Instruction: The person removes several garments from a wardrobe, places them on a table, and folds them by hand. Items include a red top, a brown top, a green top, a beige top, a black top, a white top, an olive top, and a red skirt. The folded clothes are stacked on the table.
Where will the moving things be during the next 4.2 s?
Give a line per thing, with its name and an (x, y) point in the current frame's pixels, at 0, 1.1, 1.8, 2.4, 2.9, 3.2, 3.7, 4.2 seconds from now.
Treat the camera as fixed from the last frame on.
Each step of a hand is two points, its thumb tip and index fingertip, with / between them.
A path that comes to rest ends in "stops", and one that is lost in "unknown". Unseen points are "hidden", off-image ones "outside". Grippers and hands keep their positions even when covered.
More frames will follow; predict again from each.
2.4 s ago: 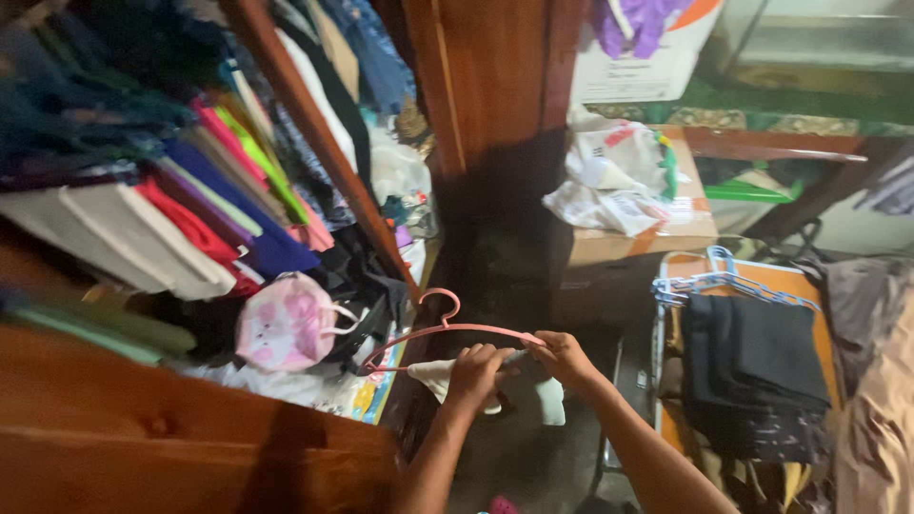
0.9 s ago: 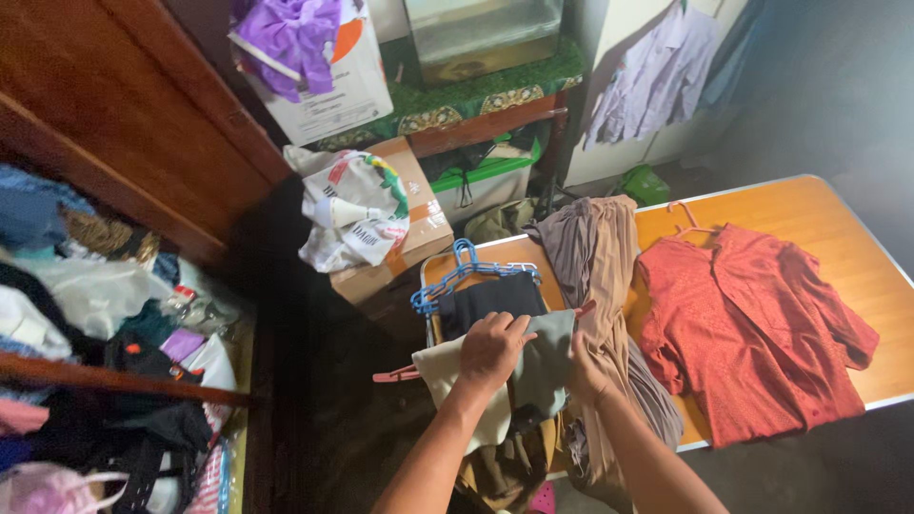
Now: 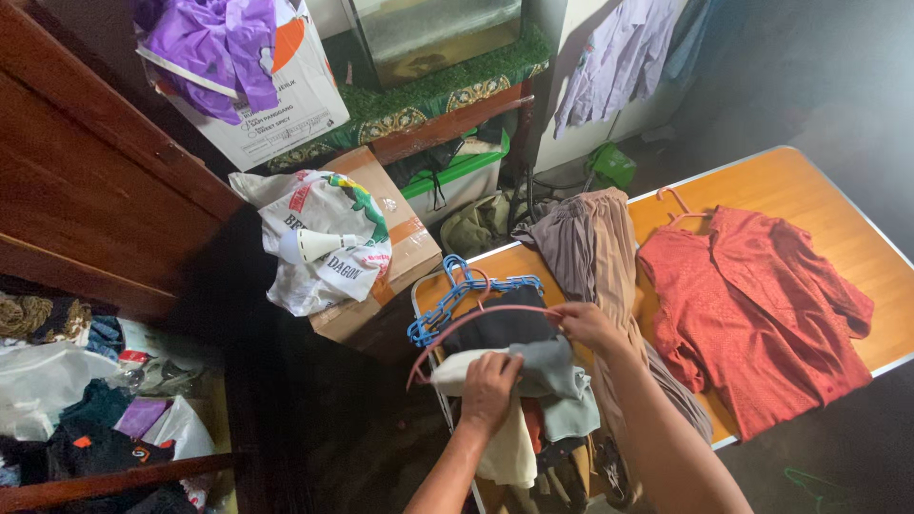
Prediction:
pink hanger with cream and pale blue garments: (517, 383) (498, 354) (529, 393) (529, 393) (529, 393) (529, 393) (529, 393) hidden
left hand: (518, 378)/(520, 357) (530, 384)/(487, 337) (537, 466)/(490, 402) outside/(462, 491) outside outside outside outside
right hand: (560, 323)/(548, 318) (491, 297)/(498, 270) (509, 436)/(504, 395) outside/(480, 491) outside outside outside outside

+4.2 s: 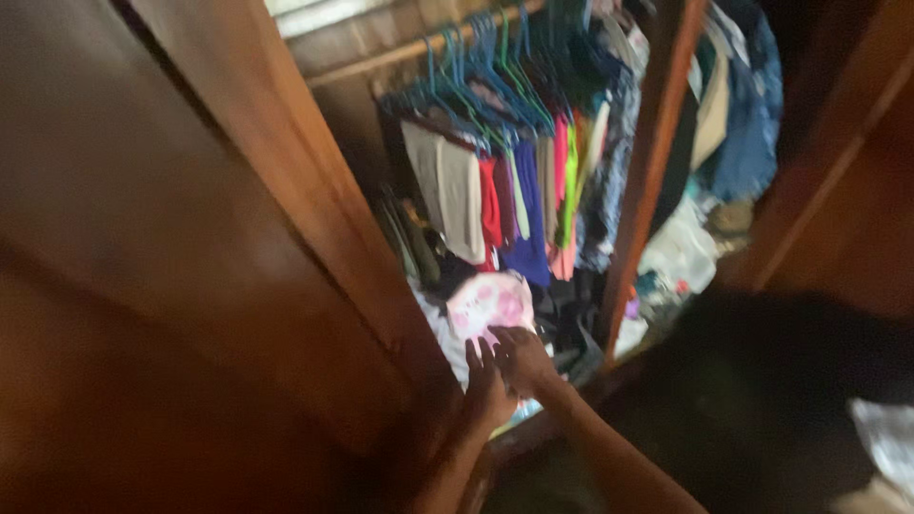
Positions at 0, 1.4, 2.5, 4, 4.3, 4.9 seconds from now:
blue hanger with olive green garments: (408, 243) (396, 228) (429, 241) (503, 459) (539, 501) outside
left hand: (517, 382)/(482, 336) (444, 257)/(413, 240) (459, 277)/(416, 252) (525, 499)/(504, 417) outside/(545, 460) outside
right hand: (494, 352)/(490, 331) (367, 205)/(363, 204) (423, 219)/(421, 241) (534, 461)/(540, 481) (572, 511)/outside outside

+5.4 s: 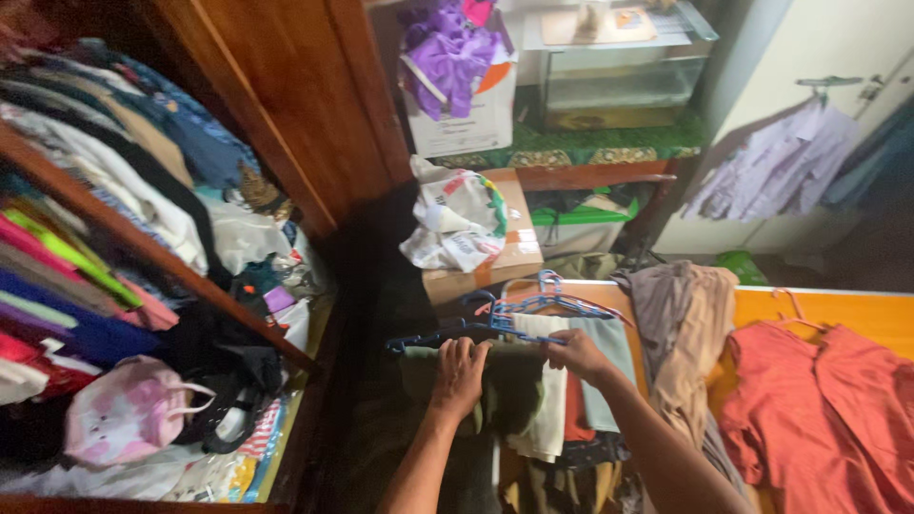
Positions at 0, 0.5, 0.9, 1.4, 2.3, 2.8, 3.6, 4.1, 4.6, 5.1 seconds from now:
blue hanger with olive green garments: (488, 378) (543, 345) (579, 313) (606, 327) (593, 310) (590, 321) stops
left hand: (475, 364)/(487, 343) (547, 332)/(556, 317) (591, 309)/(595, 286) (620, 294)/(619, 273) (583, 292)/(581, 278) (573, 305)/(566, 280) (474, 407)/(448, 377) (339, 445)/(305, 415) (226, 433)/(170, 416) (135, 379)/(72, 363)
right hand: (544, 345)/(543, 356) (607, 343)/(608, 315) (595, 361)/(593, 340) (629, 383)/(613, 379) (619, 346)/(653, 336) (588, 336)/(595, 313) (475, 407)/(460, 367) (332, 441)/(313, 418) (229, 423)/(200, 399) (102, 359)/(87, 329)

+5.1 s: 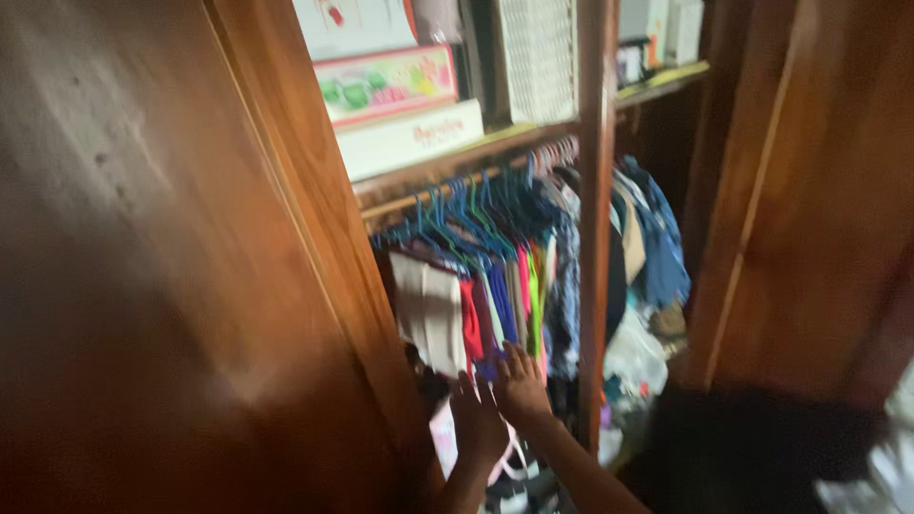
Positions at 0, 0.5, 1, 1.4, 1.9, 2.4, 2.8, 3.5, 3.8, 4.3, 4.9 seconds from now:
blue hanger with off-white garments: (428, 311) (428, 311) (428, 311) (434, 306) (442, 313) (447, 320) (476, 387) (537, 480) outside outside outside
left hand: (495, 409)/(481, 370) (489, 356)/(465, 327) (490, 348)/(458, 321) (484, 355)/(460, 324) (486, 357)/(457, 325) (495, 367)/(464, 333) (508, 406)/(478, 367) (546, 487)/(556, 459) outside/(591, 480) outside outside
right hand: (491, 379)/(498, 353) (468, 327)/(477, 286) (467, 296)/(465, 286) (457, 317)/(453, 292) (464, 280)/(456, 280) (485, 298)/(475, 305) (515, 371)/(507, 381) (599, 479)/outside outside outside outside

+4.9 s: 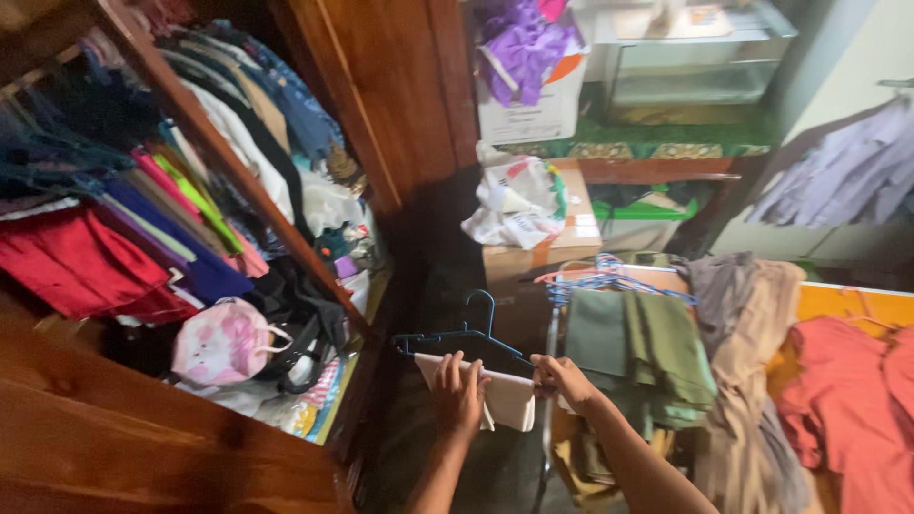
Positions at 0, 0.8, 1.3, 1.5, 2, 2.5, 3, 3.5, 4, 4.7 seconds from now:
blue hanger with off-white garments: (483, 391) (646, 375) (653, 323) (652, 309) (656, 298) (667, 297) (652, 312) stops
left hand: (489, 380)/(478, 361) (670, 353)/(658, 344) (672, 290)/(662, 281) (670, 272)/(659, 263) (666, 262)/(655, 253) (666, 267)/(654, 260) (649, 294)/(639, 269) (628, 345)/(614, 312) (554, 364)/(537, 328) (409, 380)/(379, 348)
right hand: (539, 358)/(540, 386) (750, 352)/(709, 352) (669, 339)/(660, 338) (664, 332)/(658, 335) (681, 319)/(699, 335) (683, 319)/(714, 322) (655, 302)/(665, 280) (632, 329)/(637, 299) (561, 349)/(551, 316) (402, 367)/(389, 329)

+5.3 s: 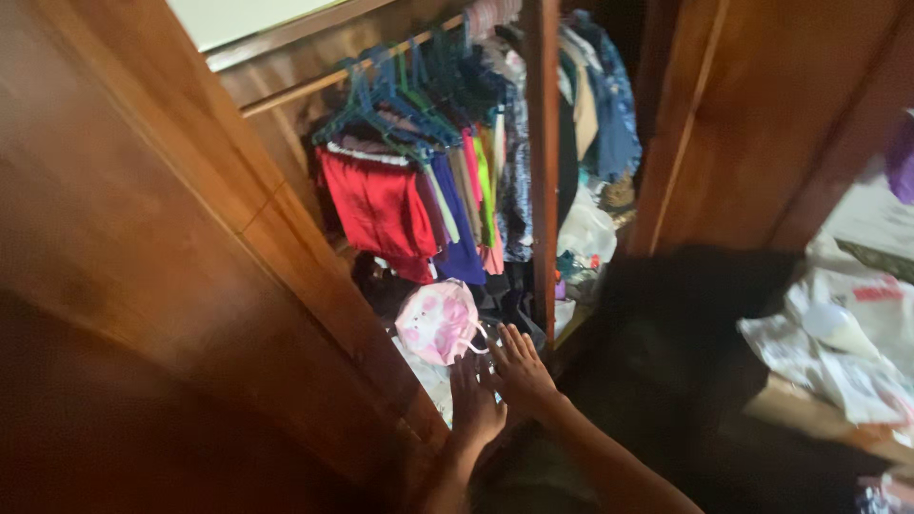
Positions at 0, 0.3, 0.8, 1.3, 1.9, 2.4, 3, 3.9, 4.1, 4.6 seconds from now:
green hanger with red skirt: (378, 208) (378, 208) (378, 208) (378, 208) (387, 198) (383, 205) (386, 216) (487, 350) (507, 367) (563, 434)
left hand: (501, 393)/(482, 353) (496, 354)/(473, 316) (466, 278)/(436, 249) (455, 264)/(423, 234) (457, 254)/(424, 222) (446, 262)/(410, 229) (455, 273)/(423, 243) (487, 369)/(488, 361) (502, 367)/(498, 357) (578, 411)/(578, 384)
right hand: (488, 379)/(490, 344) (484, 323)/(477, 294) (447, 218)/(447, 194) (426, 191)/(432, 183) (418, 189)/(413, 189) (408, 187)/(404, 203) (432, 207)/(431, 234) (546, 330)/(533, 353) (573, 352)/(558, 377) (656, 426)/(637, 450)

